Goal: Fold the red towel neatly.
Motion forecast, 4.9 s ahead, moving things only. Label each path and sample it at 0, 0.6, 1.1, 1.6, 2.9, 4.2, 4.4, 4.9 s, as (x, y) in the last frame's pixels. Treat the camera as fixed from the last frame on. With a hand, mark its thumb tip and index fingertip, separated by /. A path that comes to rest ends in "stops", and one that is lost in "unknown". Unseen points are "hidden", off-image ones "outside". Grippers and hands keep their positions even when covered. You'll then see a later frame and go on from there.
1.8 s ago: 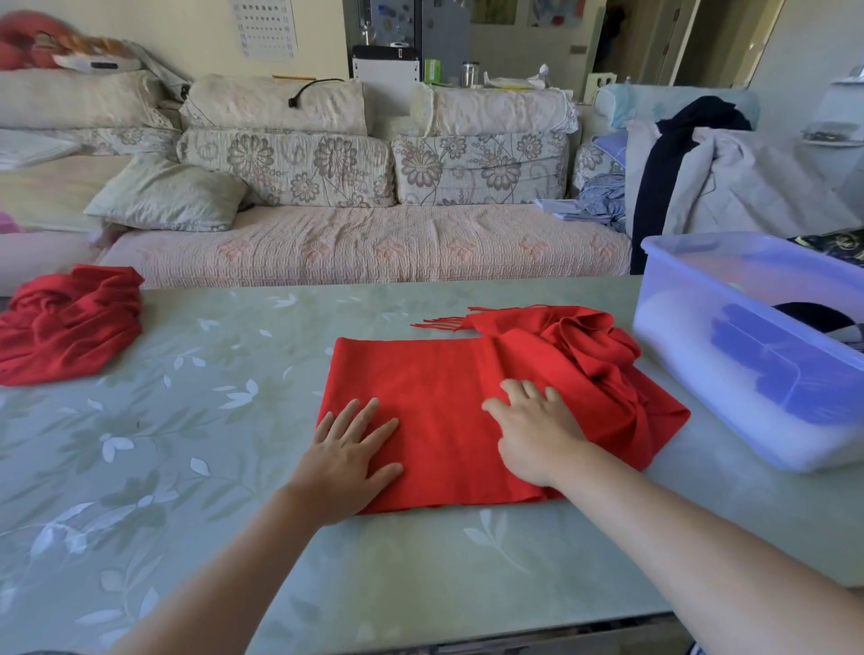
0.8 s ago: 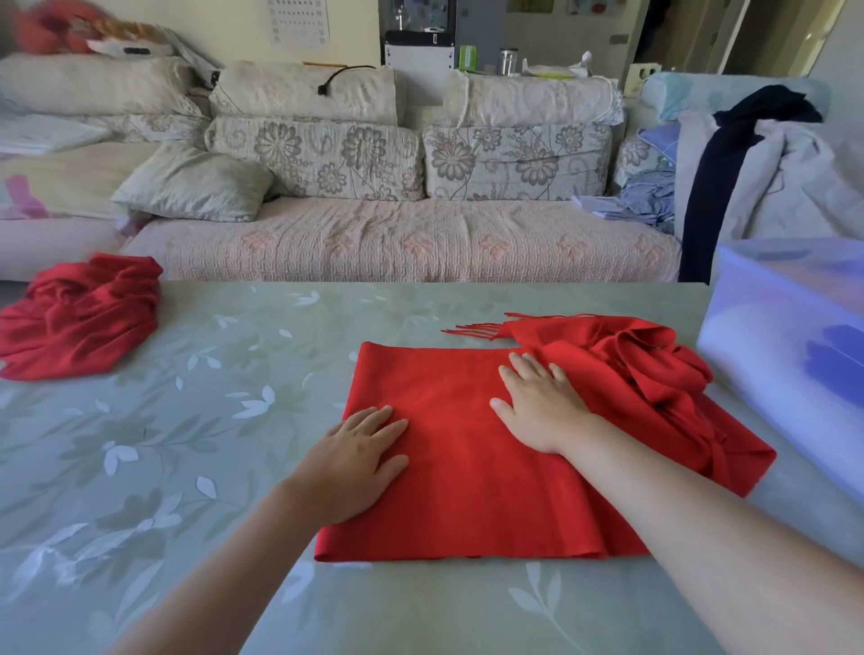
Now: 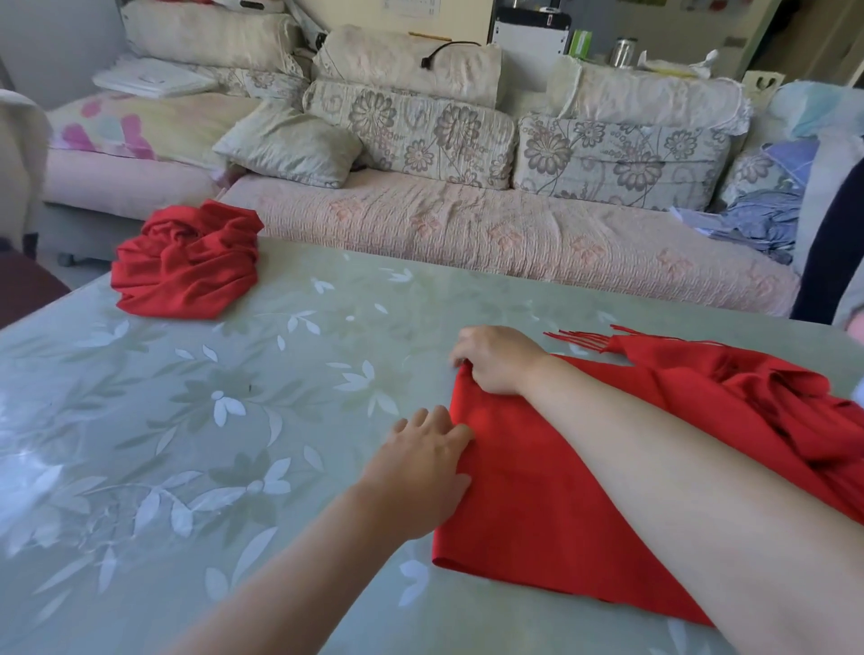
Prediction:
red fringed towel: (628, 452) (599, 440) (420, 405) (450, 409) (434, 427) (529, 436) (528, 441) (507, 429)
left hand: (468, 464)/(468, 427) (392, 425)/(422, 411) (183, 402)/(203, 403) (277, 408)/(259, 366) (635, 490)/(616, 444) (603, 348)/(604, 347) (617, 365)/(616, 333) (768, 533)/(750, 509)
right hand: (476, 361)/(453, 366) (448, 345)/(440, 345) (259, 331)/(257, 317) (313, 366)/(319, 335) (751, 457)/(741, 457) (768, 395)/(794, 395) (777, 397)/(768, 385) (810, 498)/(785, 486)

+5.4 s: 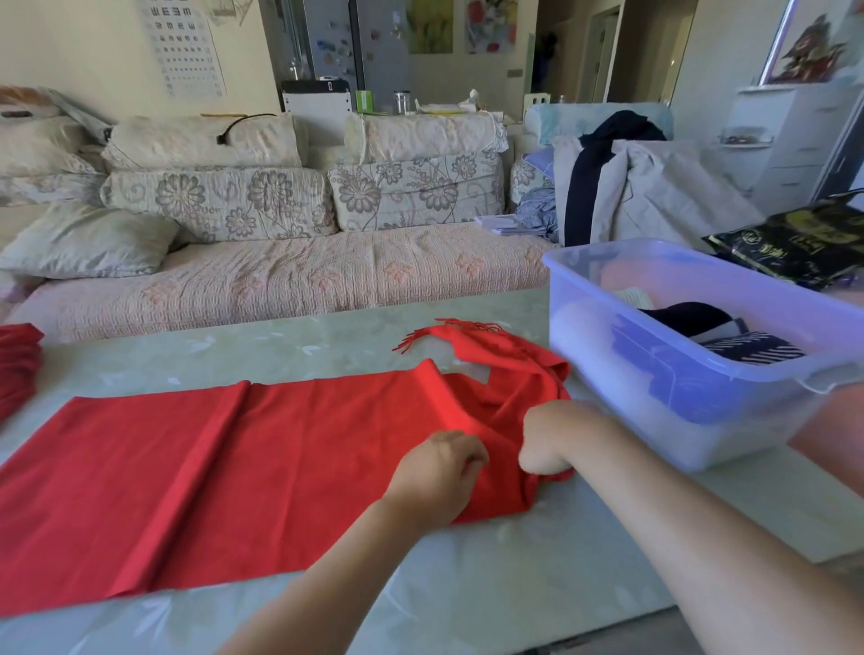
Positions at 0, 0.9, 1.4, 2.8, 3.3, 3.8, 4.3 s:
red fringed towel: (290, 473) (327, 461) (340, 463) (323, 455) (323, 455) (252, 474) (235, 486)
left hand: (477, 463)/(485, 461) (461, 419)/(452, 386) (464, 418)/(459, 394) (353, 459)/(354, 433) (65, 505)/(74, 478) outside outside
right hand: (535, 448)/(539, 435) (535, 373)/(528, 372) (487, 395)/(488, 367) (391, 436)/(394, 406) (136, 475)/(148, 450) (56, 430)/(37, 431) (80, 405)/(76, 413)

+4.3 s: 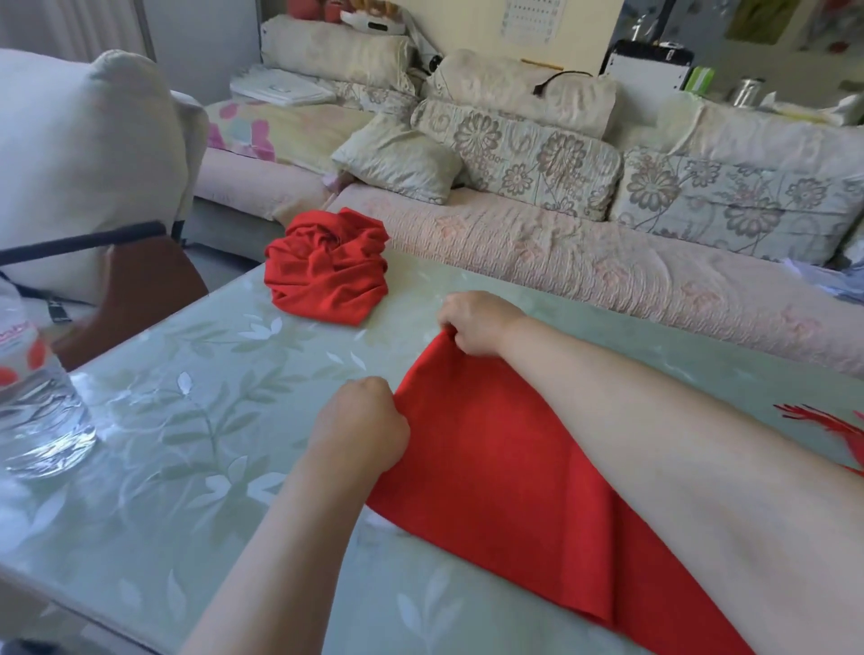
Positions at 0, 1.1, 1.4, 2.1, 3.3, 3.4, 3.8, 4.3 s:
red fringed towel: (567, 486) (833, 589) outside outside outside outside (850, 575) (850, 582)
left hand: (381, 412)/(385, 405) outside (820, 616)/(744, 513) outside/(735, 631) (691, 576)/(688, 547) (672, 556)/(668, 534) (660, 548)/(635, 491) (639, 497)/(674, 447)
right hand: (462, 331)/(450, 336) outside/(853, 468) (852, 550)/(827, 496) outside (784, 524)/(755, 496) (742, 482)/(698, 462) (627, 410)/(598, 403) (666, 400)/(648, 398)

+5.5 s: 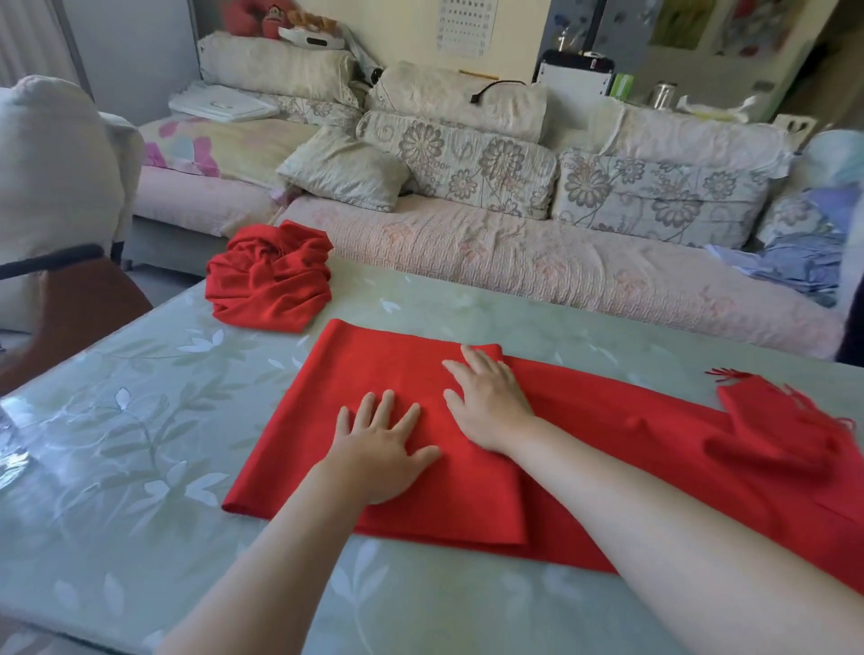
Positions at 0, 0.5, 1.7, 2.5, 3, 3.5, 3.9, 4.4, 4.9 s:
red fringed towel: (540, 446) (553, 449) (528, 471) (586, 482) (627, 482) (650, 472) (655, 491) (639, 484) (543, 488)
left hand: (438, 443)/(419, 395) (531, 499)/(521, 438) (856, 624)/(838, 581) outside (863, 475)/(851, 456) outside outside (737, 390)/(757, 391) (559, 446)/(584, 443)
right hand: (445, 389)/(447, 356) (531, 520)/(520, 447) outside/(843, 551) outside outside outside outside outside/(860, 433) (652, 480)/(631, 460)

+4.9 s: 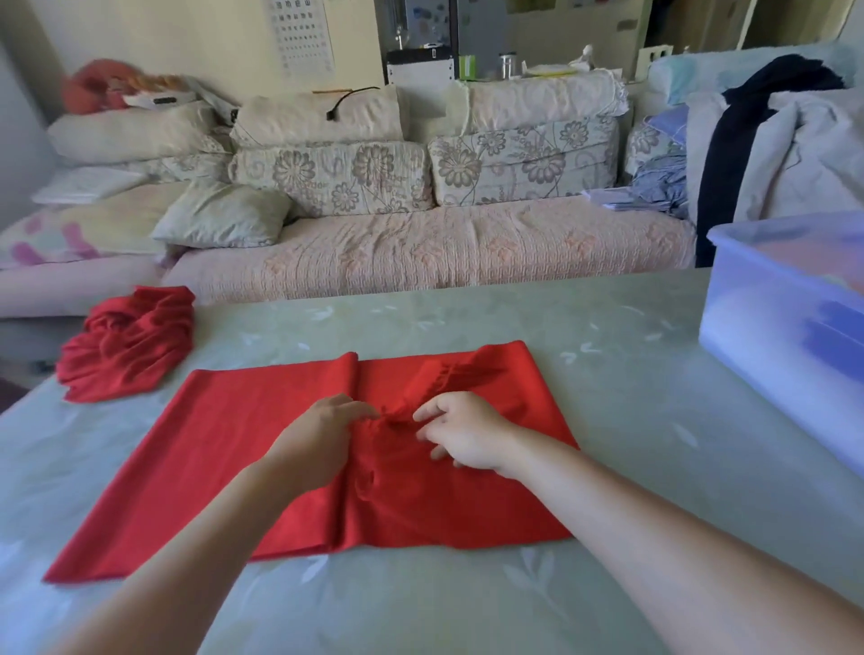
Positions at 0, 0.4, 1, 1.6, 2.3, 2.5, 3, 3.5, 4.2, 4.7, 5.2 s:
left hand: (346, 426)/(380, 416) (396, 499)/(408, 480) (377, 457)/(408, 433) (382, 385)/(400, 385) (353, 359)/(361, 344) (378, 355)/(377, 341) (361, 367)/(376, 359) (395, 375)/(392, 347) (371, 501)/(374, 444) (398, 475)/(395, 454) (509, 444)/(533, 441)
right hand: (429, 430)/(411, 419) (432, 494)/(446, 474) (447, 483)/(443, 472) (474, 389)/(462, 387) (494, 380)/(477, 353) (479, 370)/(475, 353) (477, 367)/(479, 340) (476, 367)/(493, 336) (407, 472)/(407, 421) (469, 463)/(469, 416) (549, 376)/(538, 375)

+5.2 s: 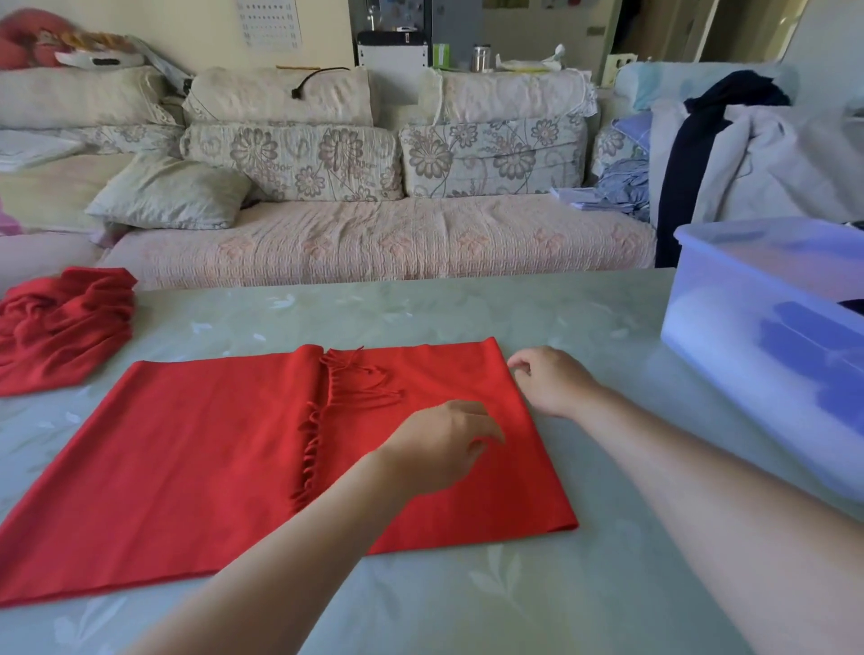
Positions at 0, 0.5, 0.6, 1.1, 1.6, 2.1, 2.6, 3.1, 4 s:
red fringed towel: (297, 459) (296, 456) (285, 458) (253, 462) (223, 476) (237, 464) (223, 464) (296, 433) (325, 419)
left hand: (478, 442)/(503, 439) (499, 459)/(528, 462) (467, 454)/(489, 461) (197, 432)/(235, 431) outside/(17, 507) (58, 490)/(90, 450) (181, 466)/(204, 421) (265, 468)/(287, 430) (229, 479)/(252, 473)
right hand: (519, 371)/(508, 370) (492, 348)/(501, 365) (480, 333)/(489, 353) (306, 311)/(306, 312) (104, 360)/(107, 363) (188, 431)/(196, 397) (280, 418)/(279, 393) (339, 365)/(337, 360) (347, 445)/(361, 391)

